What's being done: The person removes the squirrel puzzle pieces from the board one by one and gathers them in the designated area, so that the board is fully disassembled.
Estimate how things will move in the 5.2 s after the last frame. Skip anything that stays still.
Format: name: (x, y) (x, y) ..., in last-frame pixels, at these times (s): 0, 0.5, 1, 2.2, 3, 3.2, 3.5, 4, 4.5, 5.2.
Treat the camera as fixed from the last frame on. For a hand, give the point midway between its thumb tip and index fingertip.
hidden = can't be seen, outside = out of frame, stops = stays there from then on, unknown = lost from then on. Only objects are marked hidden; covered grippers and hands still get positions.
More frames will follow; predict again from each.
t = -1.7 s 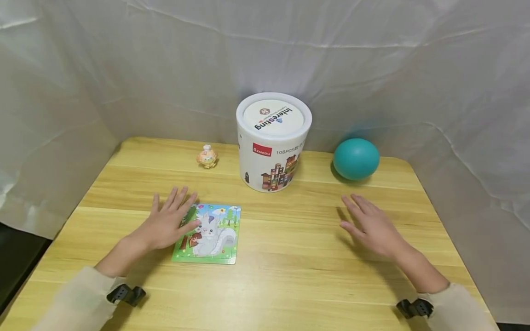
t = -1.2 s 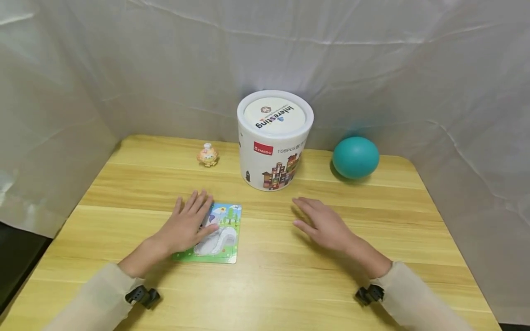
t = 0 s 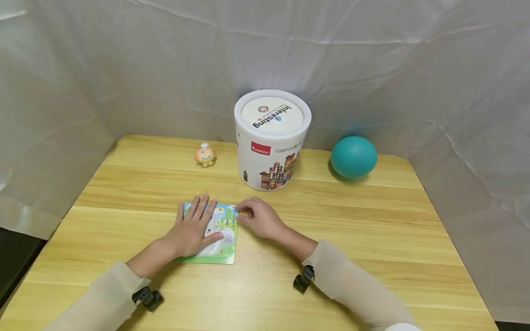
puzzle piece with green trees and sun: (228, 216) (228, 216) (228, 216) (227, 215) (227, 214) (227, 213) (229, 212) (245, 212) (276, 209) (325, 207)
right hand: (237, 214) (234, 214) (234, 212) (236, 208) (233, 205) (232, 205) (235, 204) (252, 202) (283, 201) (332, 197)

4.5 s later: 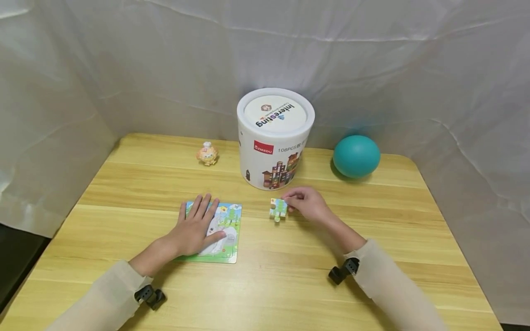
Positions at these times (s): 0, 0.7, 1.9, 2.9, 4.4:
puzzle piece with green trees and sun: (278, 209) (328, 207) (356, 214) stops
right hand: (286, 200) (335, 196) (361, 204) (286, 205) (224, 216)

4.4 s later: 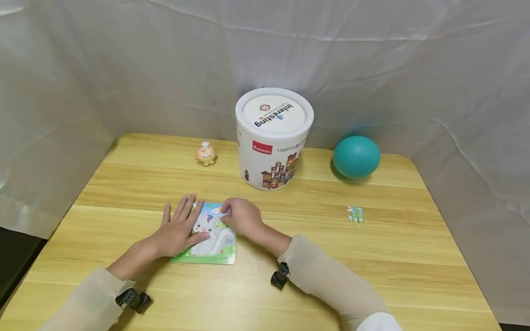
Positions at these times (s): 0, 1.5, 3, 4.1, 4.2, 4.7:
blue puzzle piece with squirrel ear: (210, 215) (213, 214) (328, 207) stops
right hand: (223, 217) (226, 213) (341, 208) (325, 208) (316, 208) (262, 211)

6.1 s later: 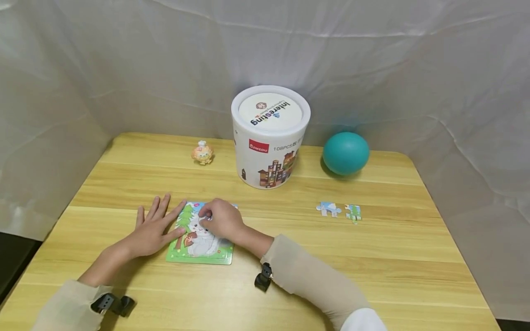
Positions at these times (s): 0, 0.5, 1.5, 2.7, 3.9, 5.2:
puzzle piece with green treetop and blue sky: (188, 213) (188, 213) (188, 213) (189, 212) (243, 204) (305, 207)
right hand: (201, 220) (199, 221) (198, 219) (198, 222) (252, 206) (313, 208)

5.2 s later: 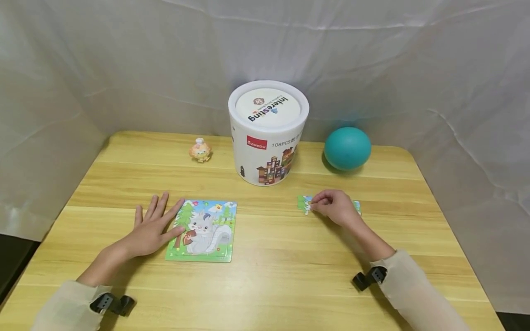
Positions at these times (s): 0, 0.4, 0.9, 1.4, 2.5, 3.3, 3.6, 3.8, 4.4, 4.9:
puzzle piece with white squirrel tail: (221, 229) (221, 229) (221, 229) (221, 229) (221, 229) (231, 226) (255, 223) (276, 223) (328, 227) (353, 228)
right hand: (313, 205) (299, 203) (259, 212) (232, 224) (228, 225) (240, 219) (264, 217) (285, 217) (337, 221) (362, 222)

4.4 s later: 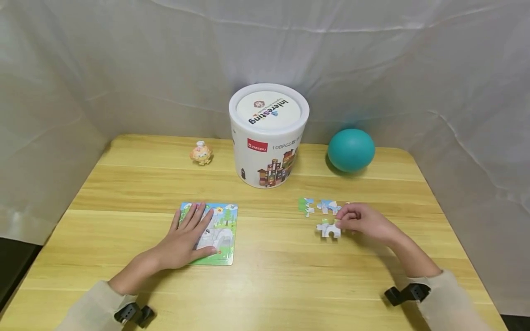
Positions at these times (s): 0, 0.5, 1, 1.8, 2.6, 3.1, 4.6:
puzzle piece with white squirrel tail: (330, 229) (354, 230) stops
right hand: (338, 223) (363, 224) (366, 226) (348, 220) (263, 222) (227, 222) (210, 220)

